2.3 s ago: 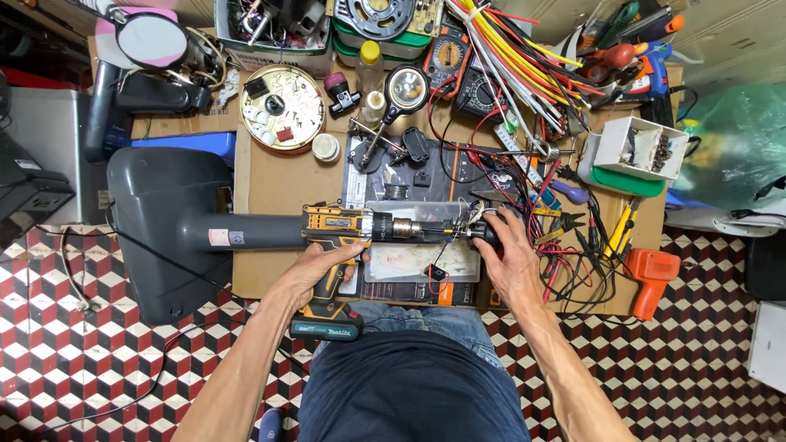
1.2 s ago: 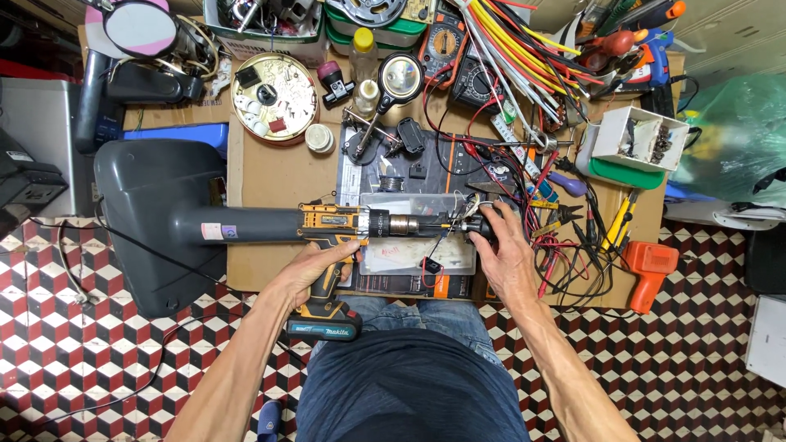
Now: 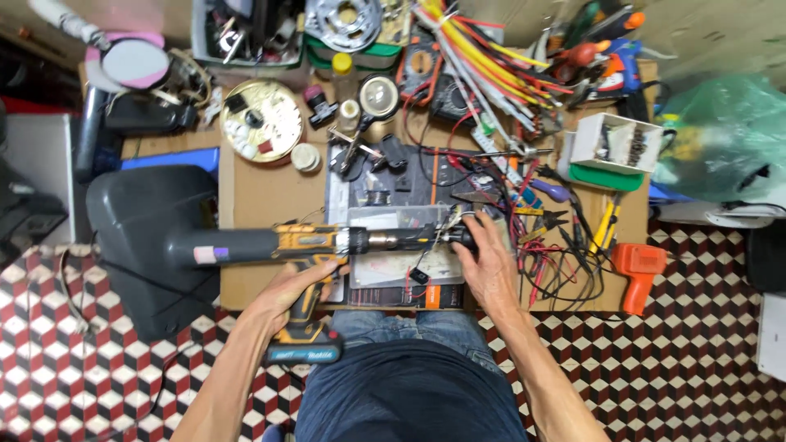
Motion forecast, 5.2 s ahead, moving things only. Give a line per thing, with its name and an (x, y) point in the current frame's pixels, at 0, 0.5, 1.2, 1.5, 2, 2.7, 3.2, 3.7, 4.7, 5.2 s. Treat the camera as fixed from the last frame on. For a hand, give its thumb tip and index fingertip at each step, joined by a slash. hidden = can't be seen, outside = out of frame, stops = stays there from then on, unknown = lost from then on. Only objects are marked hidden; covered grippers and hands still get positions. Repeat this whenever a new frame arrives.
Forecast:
yellow and black cordless drill: (308, 258) (336, 237) (566, 245) (561, 232) (560, 229) (560, 229) (560, 229) (560, 229) hidden hidden
dark gray pedestal fan stand with exposed motor: (255, 244) (272, 251) (345, 253) (341, 249) (313, 241) (295, 250) (241, 265) (158, 300) (110, 434) (131, 396)
left hand: (336, 266)/(345, 273) (376, 242)/(385, 239) (624, 246)/(619, 249) (606, 229)/(604, 235) (542, 255)/(533, 234) (335, 232)/(347, 232) (288, 234)/(310, 231) (137, 279)/(165, 262) (124, 386)/(149, 354) (148, 384)/(184, 359)
right hand: (455, 245)/(468, 215) (452, 237)/(467, 202) (460, 252)/(473, 220) (457, 257)/(474, 223) (461, 247)/(478, 213) (447, 256)/(459, 223) (379, 268)/(384, 222) (222, 306)/(204, 275) (107, 385)/(135, 302) (114, 434)/(152, 355)

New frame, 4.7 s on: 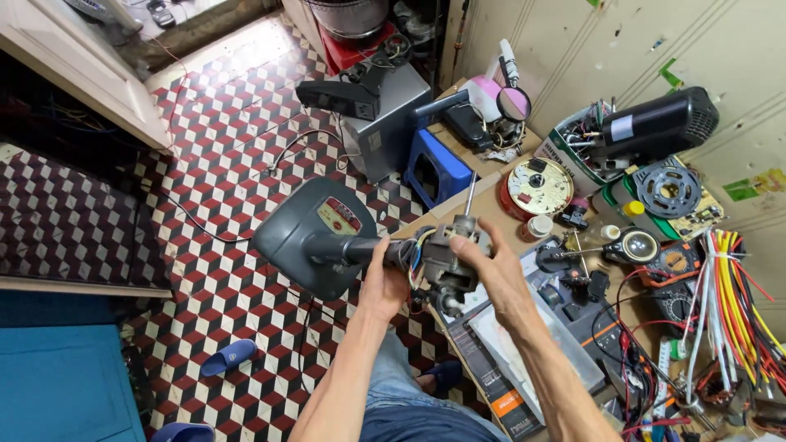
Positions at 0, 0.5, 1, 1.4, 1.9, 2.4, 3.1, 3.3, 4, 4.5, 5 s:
dark gray pedestal fan stand with exposed motor: (352, 250) (334, 239) (354, 213) (344, 210) (353, 216) (349, 224) stops
small black capacitor with red wires: hidden hidden hidden hidden (339, 288) (346, 270) hidden hidden (315, 288) (319, 289) (326, 287)
left hand: (384, 239)/(403, 239) (339, 243)/(365, 256) (329, 212)/(335, 230) (301, 227)/(303, 224) (306, 229)/(312, 236) (310, 238)/(317, 241) (286, 253)/(294, 250) (287, 251)/(293, 251) (286, 252)/(295, 249) (291, 255)/(299, 252) (295, 251)/(304, 249)
right hand: (456, 244)/(479, 221) (349, 252)/(393, 240) (354, 204)/(386, 214) (337, 204)/(376, 216) (335, 214)/(374, 223) (338, 259)/(341, 254) (302, 263)/(288, 270) (290, 270)/(286, 271) (299, 266)/(293, 269) (300, 264)/(296, 265) (306, 258)/(299, 260)

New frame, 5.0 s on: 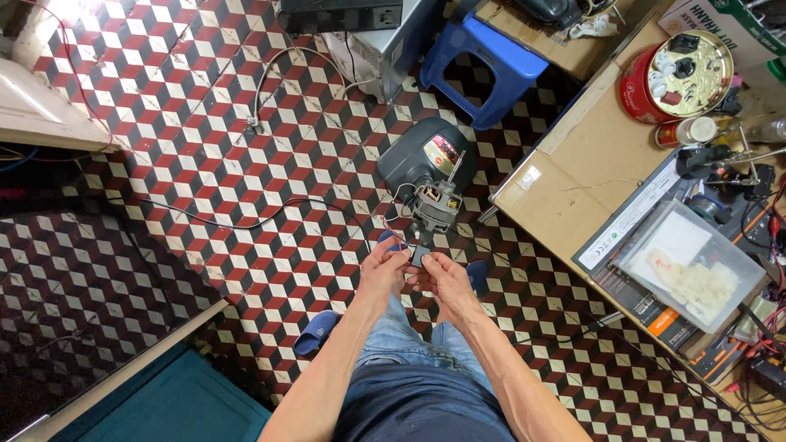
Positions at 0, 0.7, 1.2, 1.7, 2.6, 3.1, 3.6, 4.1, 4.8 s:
dark gray pedestal fan stand with exposed motor: (431, 184) (456, 169) (463, 159) (455, 147) (628, 199) (685, 203) (666, 194) (699, 203) (709, 217)
small black capacitor with red wires: (420, 257) (465, 236) (461, 203) (450, 174) (751, 290) outside outside outside outside
left hand: (405, 253)/(398, 238) (468, 202)/(440, 163) (373, 178)/(379, 190) (424, 166)/(448, 174) (639, 196)/(634, 199) (693, 204)/(678, 202) (663, 192)/(652, 193) (657, 193)/(642, 197) (694, 236)/(659, 258)
right hand: (426, 256)/(416, 261) (468, 233)/(457, 240) (477, 206)/(472, 206) (461, 173)/(451, 176) (759, 300)/(736, 289) outside outside outside outside

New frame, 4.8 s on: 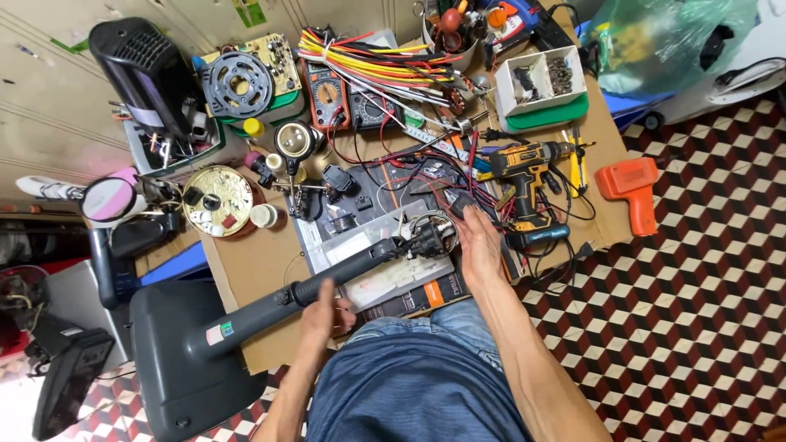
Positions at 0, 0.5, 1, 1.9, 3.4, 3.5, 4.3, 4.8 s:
dark gray pedestal fan stand with exposed motor: (290, 297) (315, 281) (340, 261) (329, 263) (318, 278) (322, 280) (329, 271) (330, 269)
small black capacitor with red wires: (463, 206) (461, 203) (477, 228) (445, 238) (457, 223) (458, 222) (450, 218) (452, 215)
left hand: (330, 285)/(346, 307) (439, 252)/(427, 214) (437, 249)/(423, 209) (441, 248)/(426, 208) (443, 233)/(423, 203) (443, 233)/(422, 203) (445, 240)/(425, 198) (463, 235)/(423, 200)
right hand: (469, 208)/(463, 202) (468, 209)/(464, 206) (487, 234)/(481, 224) (458, 240)/(447, 232) (464, 237)/(460, 216) (466, 235)/(460, 217) (457, 233)/(448, 213) (464, 231)/(452, 205)

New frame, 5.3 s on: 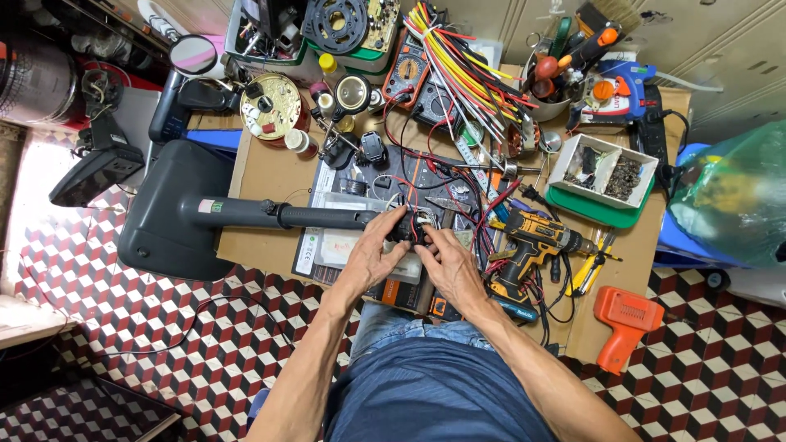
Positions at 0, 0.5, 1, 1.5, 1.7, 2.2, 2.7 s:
small black capacitor with red wires: (419, 233) (421, 228) (421, 225) (415, 221) (418, 220) (412, 222) (410, 218)
left hand: (406, 248)/(402, 207) (410, 239)/(400, 204) (411, 242)/(408, 209) (419, 236)/(400, 200) (418, 240)/(405, 200) (414, 238)/(401, 202) (414, 233)/(396, 196)
right hand: (418, 251)/(425, 226) (422, 245)/(427, 226) (421, 244)/(430, 222) (419, 244)/(421, 220) (421, 251)/(424, 222) (520, 254)/(536, 251) (513, 254)/(553, 252)

